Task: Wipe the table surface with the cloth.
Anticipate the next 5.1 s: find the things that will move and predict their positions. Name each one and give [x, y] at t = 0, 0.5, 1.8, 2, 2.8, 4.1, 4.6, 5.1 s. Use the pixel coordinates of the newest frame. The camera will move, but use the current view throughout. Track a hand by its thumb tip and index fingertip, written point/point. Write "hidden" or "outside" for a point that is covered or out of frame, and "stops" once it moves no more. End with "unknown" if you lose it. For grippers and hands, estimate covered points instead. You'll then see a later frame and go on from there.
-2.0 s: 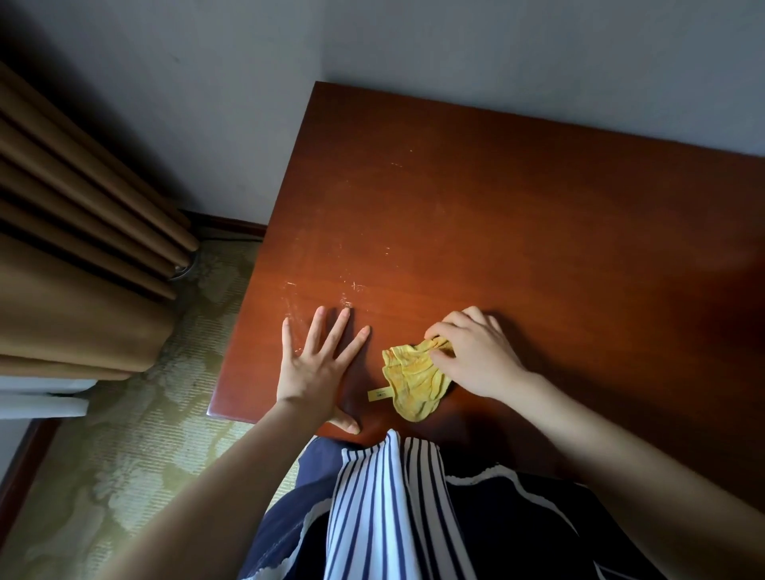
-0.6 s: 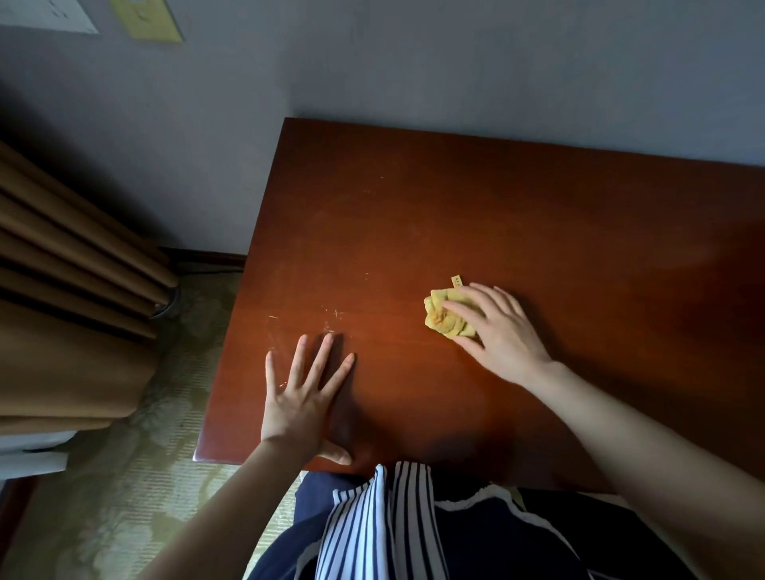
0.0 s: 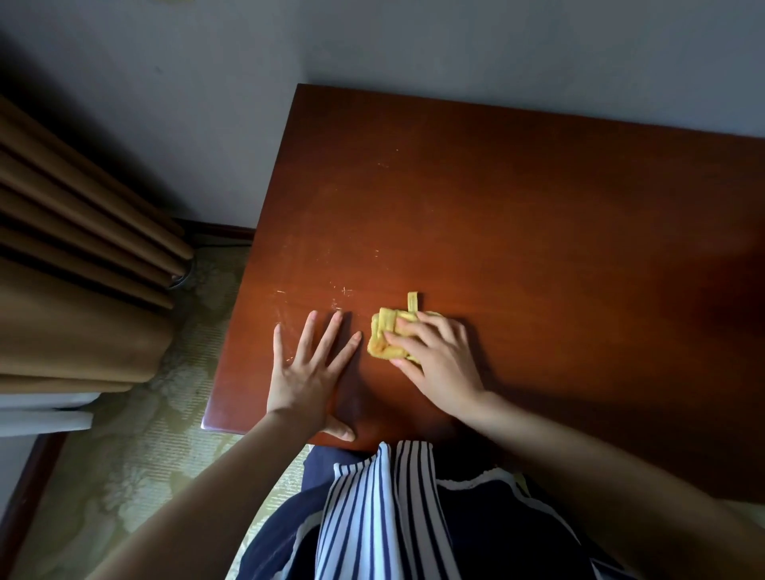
yellow cloth: [396, 332] [491, 278] [390, 374] [397, 424] [576, 383] [256, 400] [417, 341] [273, 339]
left hand: [358, 431]/[356, 325] [359, 433]/[357, 325] [326, 428]/[359, 323] [324, 432]/[358, 326] [329, 433]/[360, 325] [195, 438]/[220, 334] [217, 435]/[224, 334] [211, 426]/[224, 331]
right hand: [395, 358]/[389, 337] [498, 304]/[489, 281] [384, 397]/[384, 372] [395, 455]/[396, 424] [561, 402]/[575, 379] [255, 434]/[253, 401] [413, 362]/[417, 333] [285, 373]/[264, 342]

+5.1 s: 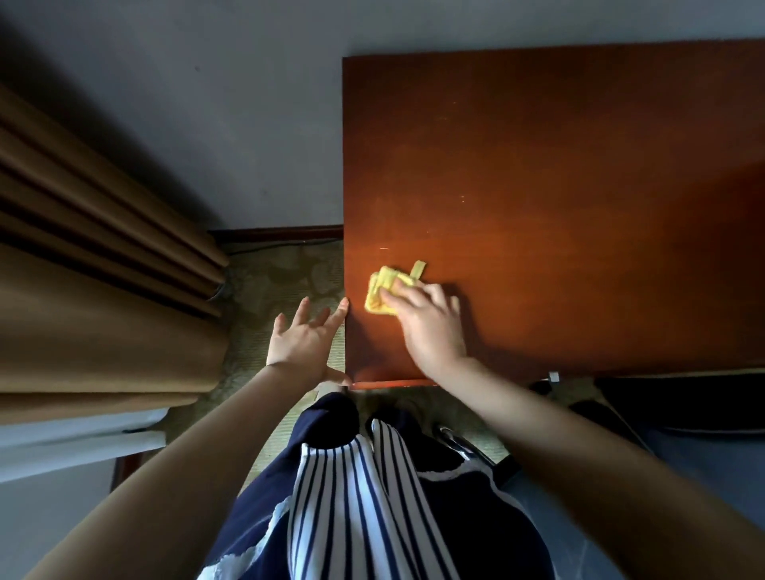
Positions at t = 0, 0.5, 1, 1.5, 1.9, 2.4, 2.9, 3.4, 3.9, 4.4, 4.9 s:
yellow cloth: [390, 291] [493, 345] [468, 242] [358, 302] [454, 352] [613, 317] [441, 345] [560, 346] [621, 276] [444, 195] [355, 243]
left hand: [354, 378]/[343, 290] [356, 381]/[345, 292] [336, 372]/[322, 308] [327, 357]/[309, 296] [384, 320]/[363, 269] [398, 371]/[367, 281] [378, 382]/[368, 281] [380, 383]/[369, 282] [389, 364]/[371, 281] [347, 270]/[340, 218] [335, 269]/[328, 199]
right hand: [406, 321]/[383, 295] [526, 376]/[493, 344] [478, 254]/[461, 230] [356, 330]/[344, 302] [448, 371]/[452, 356] [597, 326]/[605, 326] [432, 361]/[435, 351] [557, 366]/[556, 351] [618, 285]/[627, 279] [437, 206]/[443, 198] [350, 259]/[350, 252]

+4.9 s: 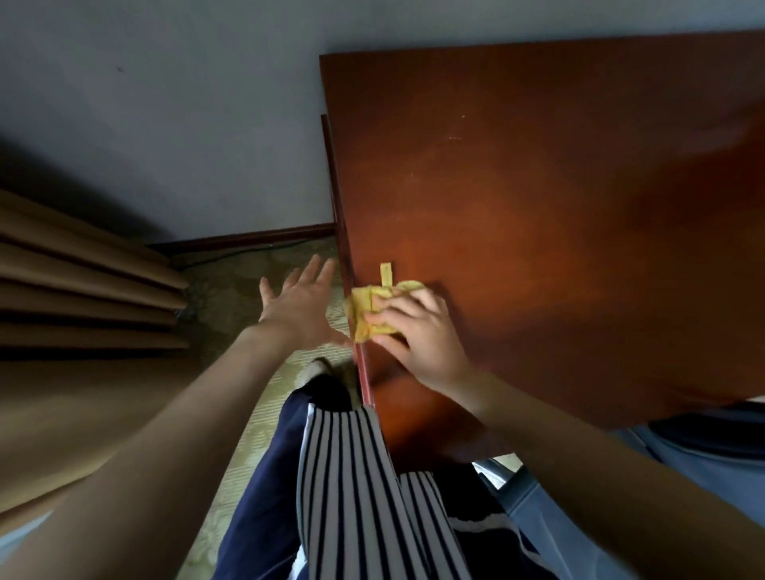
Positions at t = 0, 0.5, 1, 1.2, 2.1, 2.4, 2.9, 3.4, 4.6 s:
yellow cloth: [375, 310] [490, 360] [454, 176] [410, 139] [439, 368] [425, 407] [382, 207] [391, 226] [500, 142]
left hand: [354, 341]/[330, 251] [427, 348]/[344, 281] [449, 335]/[345, 284] [448, 336]/[346, 283] [349, 325]/[344, 311] [351, 311]/[334, 304] [368, 249]/[335, 235] [389, 277]/[350, 238] [379, 178]/[327, 163]
right hand: [373, 332]/[368, 318] [511, 374]/[487, 368] [461, 194]/[450, 176] [418, 152]/[408, 137] [454, 402]/[433, 388] [444, 413]/[417, 420] [401, 216]/[369, 200] [397, 253]/[374, 229] [505, 166]/[495, 142]

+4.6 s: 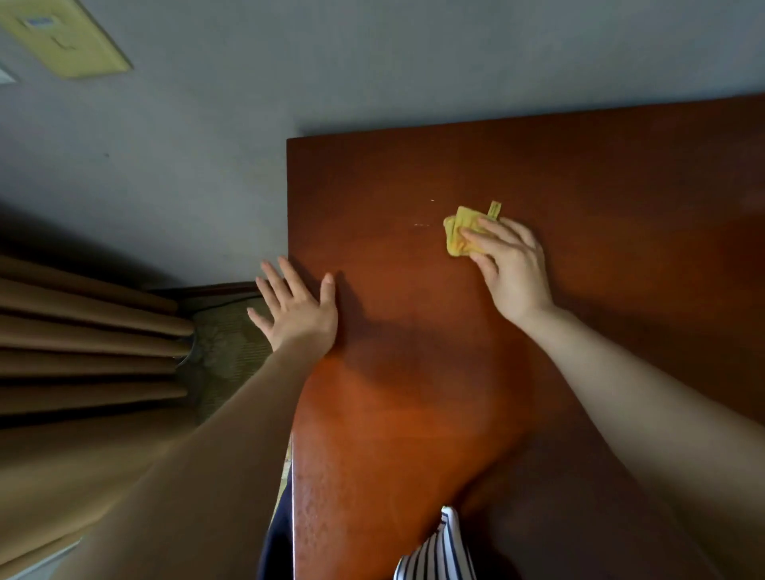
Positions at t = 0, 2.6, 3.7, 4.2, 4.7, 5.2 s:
yellow cloth: [470, 232] [396, 254] [320, 244] [442, 246] [448, 119] [400, 267]
left hand: [328, 272]/[277, 253] [322, 272]/[284, 247] [311, 278]/[280, 247] [318, 278]/[282, 251] stops
right hand: [476, 257]/[465, 231] [424, 264]/[381, 248] [338, 254]/[313, 247] [465, 266]/[437, 237] [453, 132]/[446, 110] [401, 288]/[394, 265]

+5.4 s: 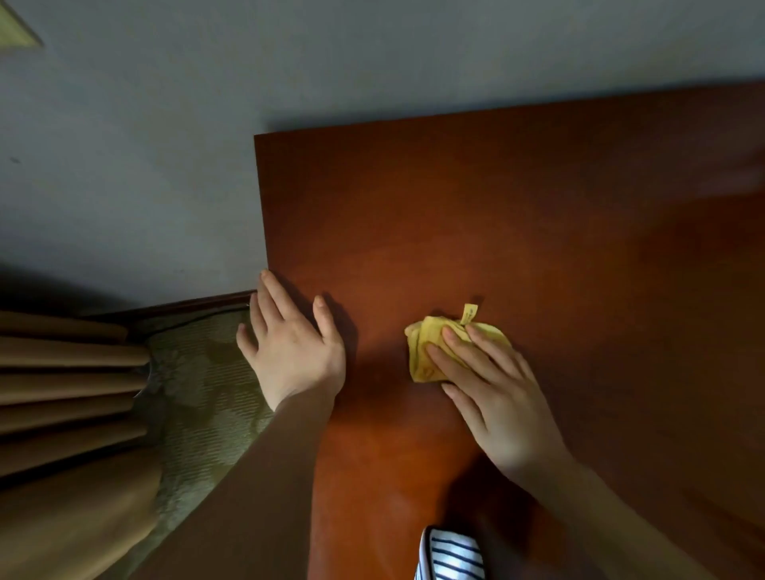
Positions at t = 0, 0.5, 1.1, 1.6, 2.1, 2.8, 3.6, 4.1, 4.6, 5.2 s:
yellow cloth: [442, 348] [557, 202] [538, 152] [389, 336] [505, 169] [561, 172] [374, 422] outside outside outside
left hand: [317, 300]/[263, 270] [318, 302]/[264, 273] [323, 299]/[266, 271] [323, 298]/[267, 270] [325, 298]/[268, 271] [327, 301]/[268, 271] [330, 306]/[288, 264] outside/[313, 442] outside/[314, 446] [318, 556]/[310, 442]
right hand: [449, 379]/[428, 345] [572, 233]/[558, 196] [544, 177]/[530, 145] [386, 364]/[375, 340] [504, 191]/[501, 177] [551, 189]/[555, 164] [361, 453]/[367, 410] outside outside outside

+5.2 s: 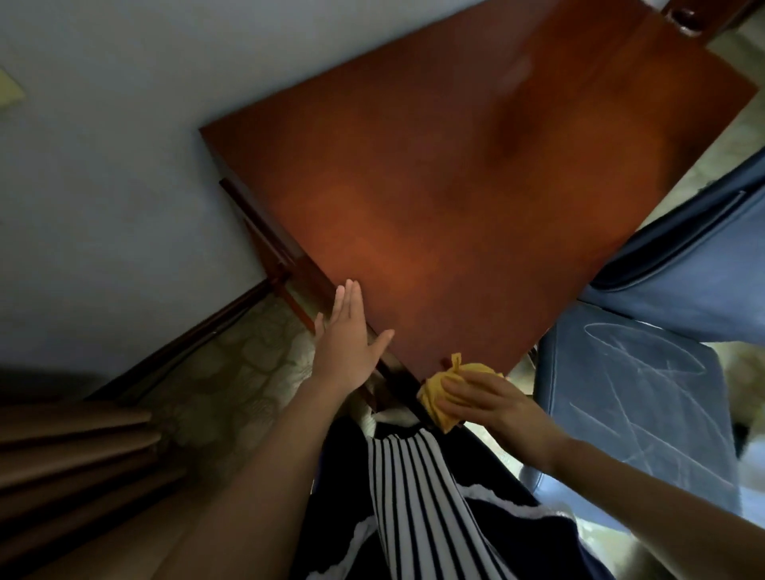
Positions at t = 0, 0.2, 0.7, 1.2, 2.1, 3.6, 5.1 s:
yellow cloth: [448, 395] [415, 365] [275, 220] [208, 139] [369, 319] [493, 286] [507, 256]
left hand: [392, 325]/[352, 275] [355, 306]/[323, 269] [280, 256]/[243, 233] [276, 241]/[235, 223] [363, 308]/[316, 260] [437, 364]/[405, 267] [443, 365]/[406, 267]
right hand: [464, 406]/[438, 396] [432, 367]/[406, 367] [313, 222]/[275, 219] [230, 150]/[198, 130] [386, 347]/[358, 324] [490, 308]/[479, 292] [513, 272]/[496, 267]

